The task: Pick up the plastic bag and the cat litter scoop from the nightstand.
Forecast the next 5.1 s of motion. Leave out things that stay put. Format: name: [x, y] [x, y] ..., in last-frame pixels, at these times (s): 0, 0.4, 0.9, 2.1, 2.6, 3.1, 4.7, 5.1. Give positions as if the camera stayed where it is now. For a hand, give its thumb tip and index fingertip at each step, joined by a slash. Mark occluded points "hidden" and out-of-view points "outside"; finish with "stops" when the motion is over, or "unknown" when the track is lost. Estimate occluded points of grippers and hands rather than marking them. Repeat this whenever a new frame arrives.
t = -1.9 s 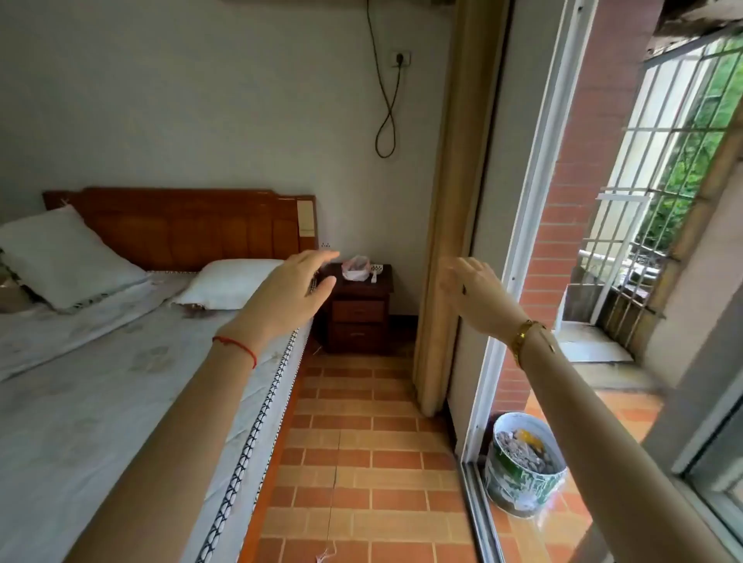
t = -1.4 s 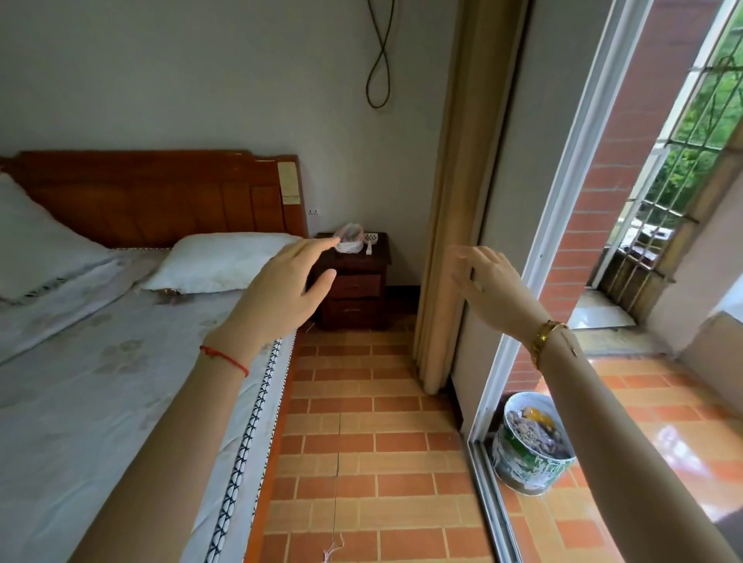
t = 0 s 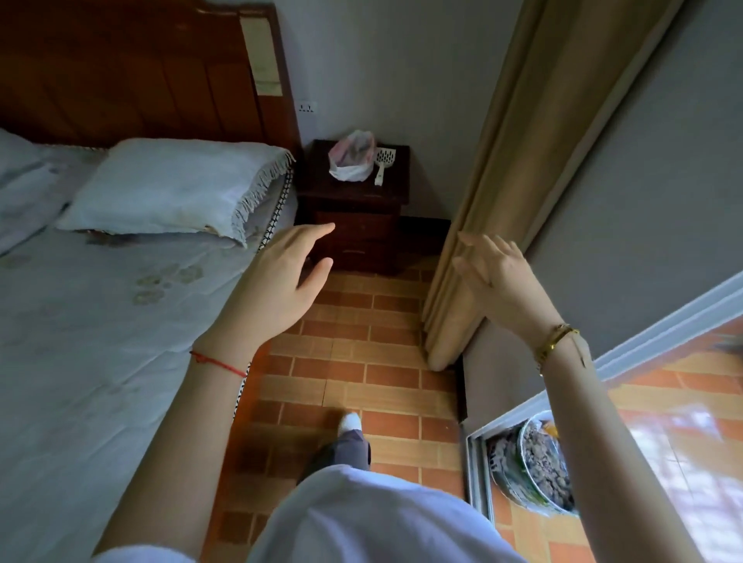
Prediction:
white plastic bag with red print: [352, 157] [352, 157] [352, 157] [352, 157] [352, 157] [353, 155] [332, 145] [331, 148]
white slotted cat litter scoop: [383, 163] [383, 163] [383, 163] [383, 163] [383, 163] [383, 161] [377, 143] [363, 140]
left hand: [329, 257]/[332, 220] [333, 183]/[336, 159] [329, 121]/[333, 107] [346, 97]/[343, 92] [341, 128]/[340, 134] [347, 158]/[345, 171] [317, 143]/[317, 136] [322, 146]/[319, 136]
right hand: [459, 258]/[463, 235] [423, 178]/[427, 165] [397, 118]/[402, 114] [391, 89]/[392, 89] [384, 109]/[385, 115] [378, 155]/[384, 160] [377, 135]/[375, 138] [371, 130]/[369, 133]

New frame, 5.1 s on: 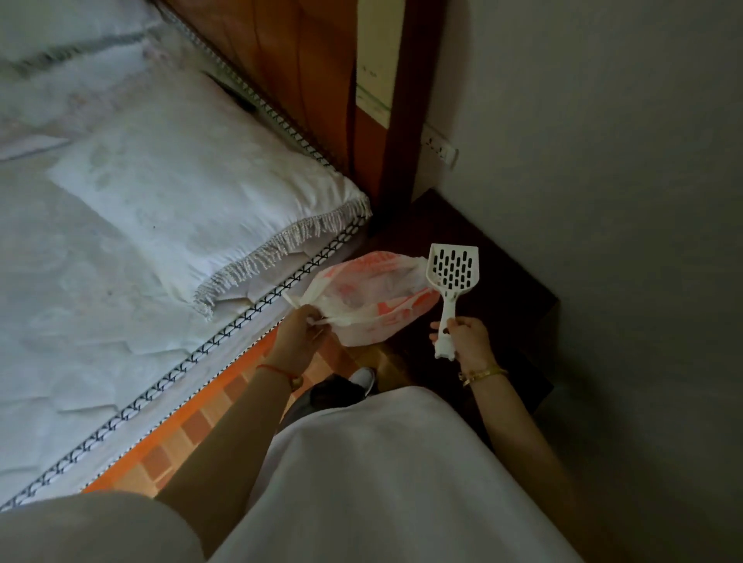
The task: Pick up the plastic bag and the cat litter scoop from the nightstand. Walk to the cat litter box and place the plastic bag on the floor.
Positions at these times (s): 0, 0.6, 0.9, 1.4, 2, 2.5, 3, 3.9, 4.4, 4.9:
white plastic bag with red print: [368, 297] [256, 413] [169, 502] outside outside outside outside outside hidden hidden
white slotted cat litter scoop: [450, 293] [338, 332] [262, 373] [67, 544] outside outside outside outside outside outside
left hand: [324, 319]/[318, 312] [218, 451]/[206, 452] [155, 554]/outside outside outside outside outside outside outside unknown
right hand: [450, 322]/[442, 322] [356, 363]/[353, 359] [288, 395]/[286, 392] [114, 549]/[123, 545] outside outside outside outside outside outside

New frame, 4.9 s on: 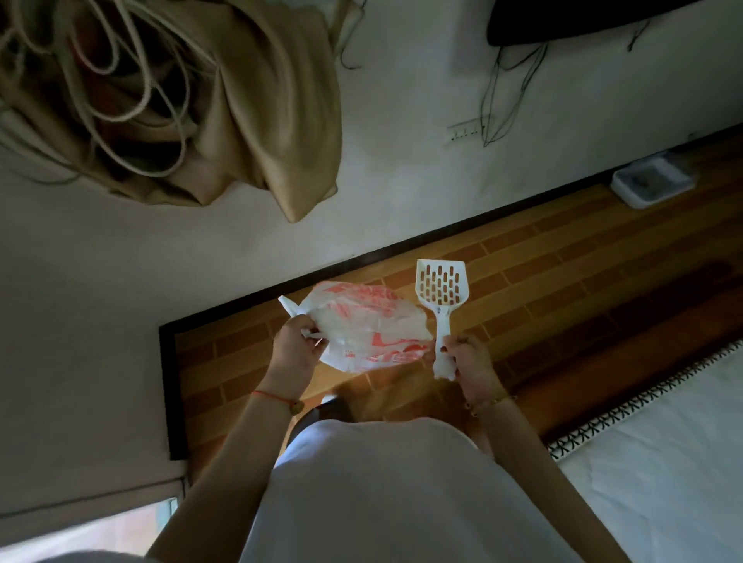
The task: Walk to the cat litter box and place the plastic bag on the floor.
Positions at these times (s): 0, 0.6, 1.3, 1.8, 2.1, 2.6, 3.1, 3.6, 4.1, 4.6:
white plastic bag with red print: [365, 326] [416, 209] [490, 188] [602, 153] [649, 144] [722, 125] outside outside outside outside
white slotted cat litter scoop: [442, 310] [483, 228] [546, 230] [665, 194] [711, 188] outside outside outside outside outside
left hand: [316, 326]/[322, 318] [383, 191]/[392, 194] [470, 160]/[474, 168] [583, 125]/[584, 133] [630, 116]/[630, 123] [708, 99]/[707, 107] outside outside outside outside
right hand: [443, 343]/[441, 342] [471, 250]/[468, 257] [525, 240]/[525, 247] [645, 201]/[636, 215] [690, 200]/[685, 206] outside outside outside outside outside

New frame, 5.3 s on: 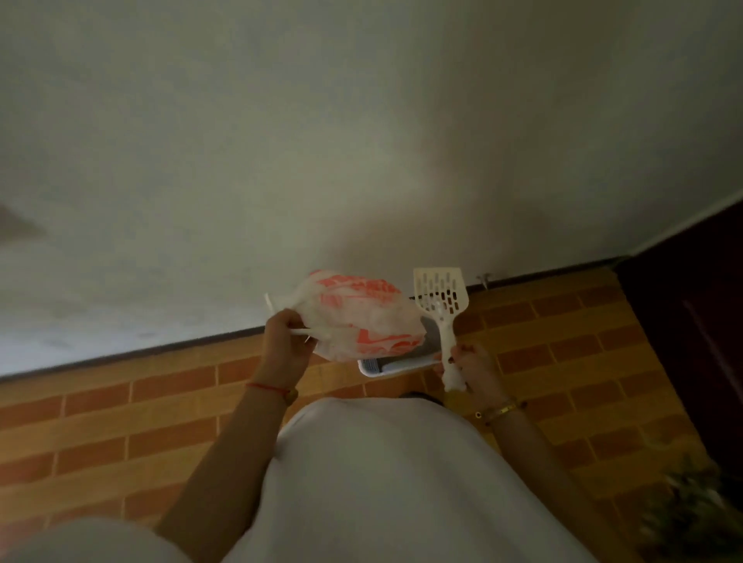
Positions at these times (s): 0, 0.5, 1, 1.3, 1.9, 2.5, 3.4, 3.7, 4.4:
white plastic bag with red print: [354, 315] [363, 328] [334, 344] [324, 350] [326, 365] [324, 363] [334, 366] [330, 371] [337, 367]
white slotted cat litter scoop: [443, 318] [455, 308] [409, 317] [372, 323] [354, 342] [343, 342] [346, 351] [351, 350] [376, 335]
left hand: [303, 326]/[294, 324] [326, 363]/[318, 345] [315, 379]/[299, 373] [313, 382]/[306, 369] [322, 391]/[315, 381] [324, 393]/[318, 384] [341, 398]/[339, 395] [337, 394]/[315, 404] [371, 371]/[364, 360]
right hand: [453, 353]/[448, 355] [474, 334]/[473, 332] [432, 334]/[430, 332] [390, 338]/[390, 336] [369, 348]/[368, 347] [358, 346]/[355, 343] [360, 352]/[357, 351] [364, 350]/[361, 349] [386, 342]/[385, 336]

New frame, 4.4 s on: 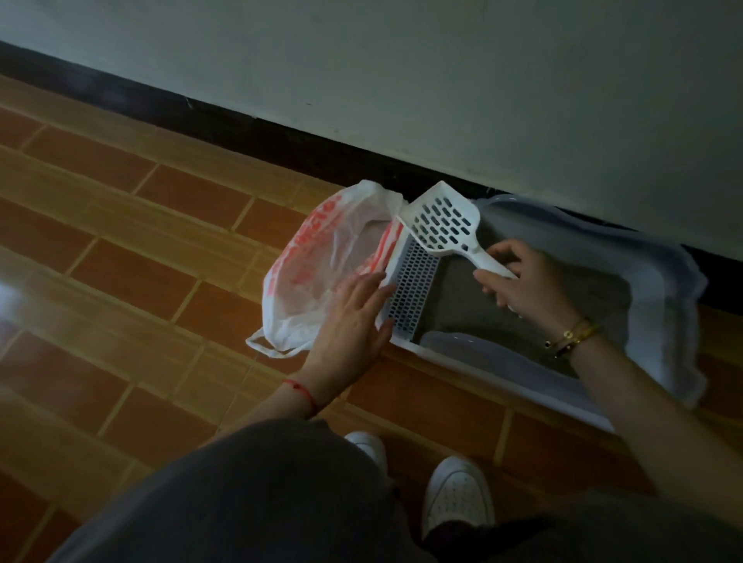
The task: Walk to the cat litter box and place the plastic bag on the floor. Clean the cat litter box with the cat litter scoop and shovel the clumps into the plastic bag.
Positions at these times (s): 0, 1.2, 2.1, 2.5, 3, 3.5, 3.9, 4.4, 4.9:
white slotted cat litter scoop: [462, 238] [617, 316] [555, 317] [537, 303] [535, 297] [549, 281] [552, 273] [556, 271] [550, 269]
first batch of litter clumps: hidden [514, 280] [512, 277] [506, 275] [506, 272] [521, 254] stops
left hand: [394, 316]/[394, 280] [428, 309]/[431, 278] [428, 314]/[431, 280] [428, 313]/[433, 280] [421, 317]/[387, 268] stops
right hand: [477, 270]/[484, 254] [645, 339]/[657, 335] [565, 338]/[577, 335] [550, 321]/[560, 318] [552, 319]/[556, 322] [571, 313]/[569, 310] [573, 304]/[571, 303] [573, 302]/[572, 298] [567, 300]/[568, 300]

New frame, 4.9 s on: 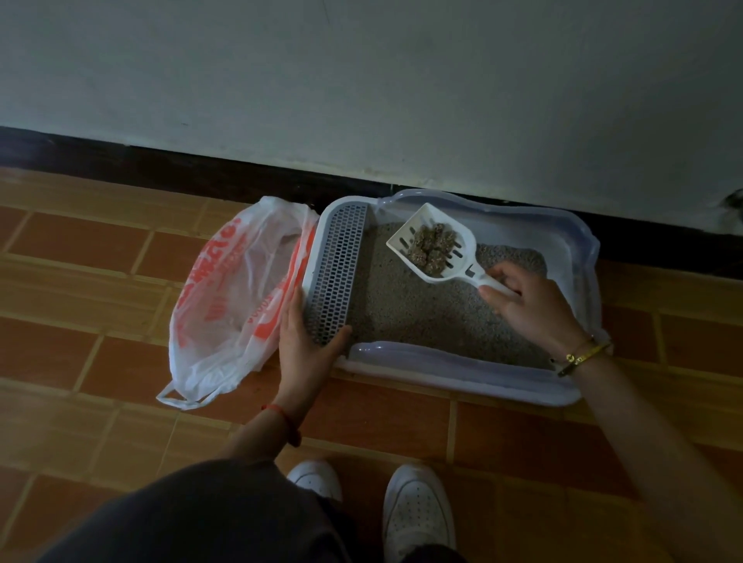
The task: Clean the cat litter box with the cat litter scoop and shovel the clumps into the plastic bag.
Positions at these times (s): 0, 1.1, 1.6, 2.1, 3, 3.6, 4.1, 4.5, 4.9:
white slotted cat litter scoop: [457, 259] [287, 249] [273, 243] [305, 226] [473, 301] [455, 274] [452, 281] [437, 273] [429, 274]
first batch of litter clumps: [432, 248] [279, 248] [258, 287] stops
left hand: [349, 327]/[298, 284] [315, 322]/[305, 302] stops
right hand: [478, 287]/[479, 287] [316, 253]/[318, 248] [312, 250]/[307, 234] [332, 243]/[343, 245] [486, 313]/[500, 320] [466, 287]/[474, 296] [459, 298]/[466, 301] [438, 282]/[437, 289] [430, 285]/[437, 291]

